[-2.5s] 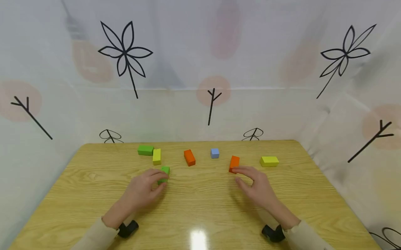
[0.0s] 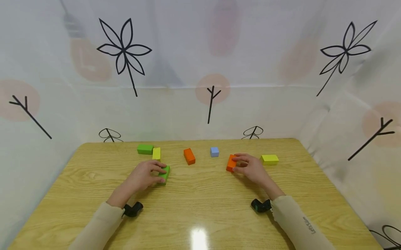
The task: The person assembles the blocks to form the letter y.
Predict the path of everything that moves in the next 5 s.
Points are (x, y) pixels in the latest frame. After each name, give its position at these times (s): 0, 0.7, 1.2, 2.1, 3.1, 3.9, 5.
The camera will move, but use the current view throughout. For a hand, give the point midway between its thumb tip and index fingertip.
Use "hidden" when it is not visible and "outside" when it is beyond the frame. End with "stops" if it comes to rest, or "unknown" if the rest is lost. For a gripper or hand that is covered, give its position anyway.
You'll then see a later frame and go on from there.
orange rectangular block: (231, 163) (222, 165) (220, 167) stops
orange rectangular block: (189, 156) (189, 156) (189, 156) (189, 156) (190, 156) (192, 157) (203, 172)
left hand: (171, 178) (171, 178) (171, 179) (175, 170) (195, 157) (197, 160) (208, 175)
right hand: (239, 165) (229, 167) (226, 168) stops

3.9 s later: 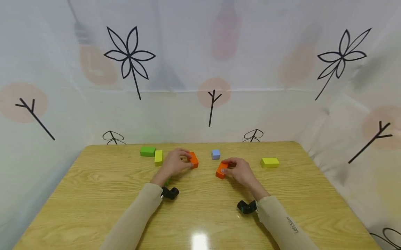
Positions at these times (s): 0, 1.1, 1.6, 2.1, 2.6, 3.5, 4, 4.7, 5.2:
orange rectangular block: (194, 160) (204, 174) (210, 182) (214, 185) (217, 183) stops
left hand: (198, 162) (209, 177) (214, 185) (218, 187) (220, 184) (218, 177) (215, 158) (222, 156) (221, 156)

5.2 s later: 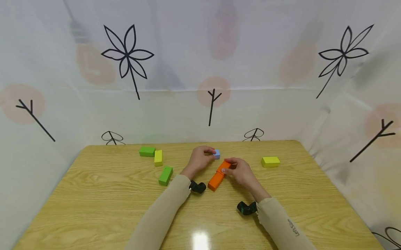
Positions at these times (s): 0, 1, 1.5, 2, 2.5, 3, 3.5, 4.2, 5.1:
small blue cube: (217, 154) (210, 161) (204, 170) (202, 182) (204, 190) (207, 193) stops
left hand: (222, 155) (214, 162) (208, 172) (205, 184) (207, 192) (209, 195) (211, 194) stops

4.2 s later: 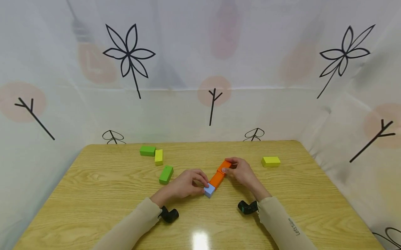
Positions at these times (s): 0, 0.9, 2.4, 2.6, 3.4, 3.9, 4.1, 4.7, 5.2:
green rectangular block: (166, 175) (166, 175) (166, 175) (167, 175) (166, 175) (168, 175) (171, 175) (184, 177) (195, 176)
left hand: (212, 192) (211, 191) (174, 178) (173, 179) (173, 179) (175, 178) (178, 178) (192, 181) (203, 180)

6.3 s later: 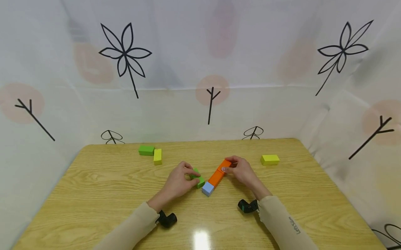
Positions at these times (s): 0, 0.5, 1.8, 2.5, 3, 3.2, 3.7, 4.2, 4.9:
yellow rectangular block: (158, 156) (158, 156) (158, 156) (158, 156) (158, 156) (158, 154) (160, 155) (162, 157) (174, 161)
left hand: (206, 180) (206, 181) (188, 168) (167, 156) (166, 157) (166, 156) (167, 158) (169, 159) (182, 162)

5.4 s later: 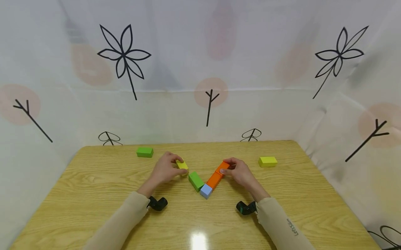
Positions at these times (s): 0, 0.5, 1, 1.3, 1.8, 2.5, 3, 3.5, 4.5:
left hand: (191, 169) (195, 169) (195, 168) (196, 168) (196, 167) (178, 157) (160, 151) (154, 153) (153, 155)

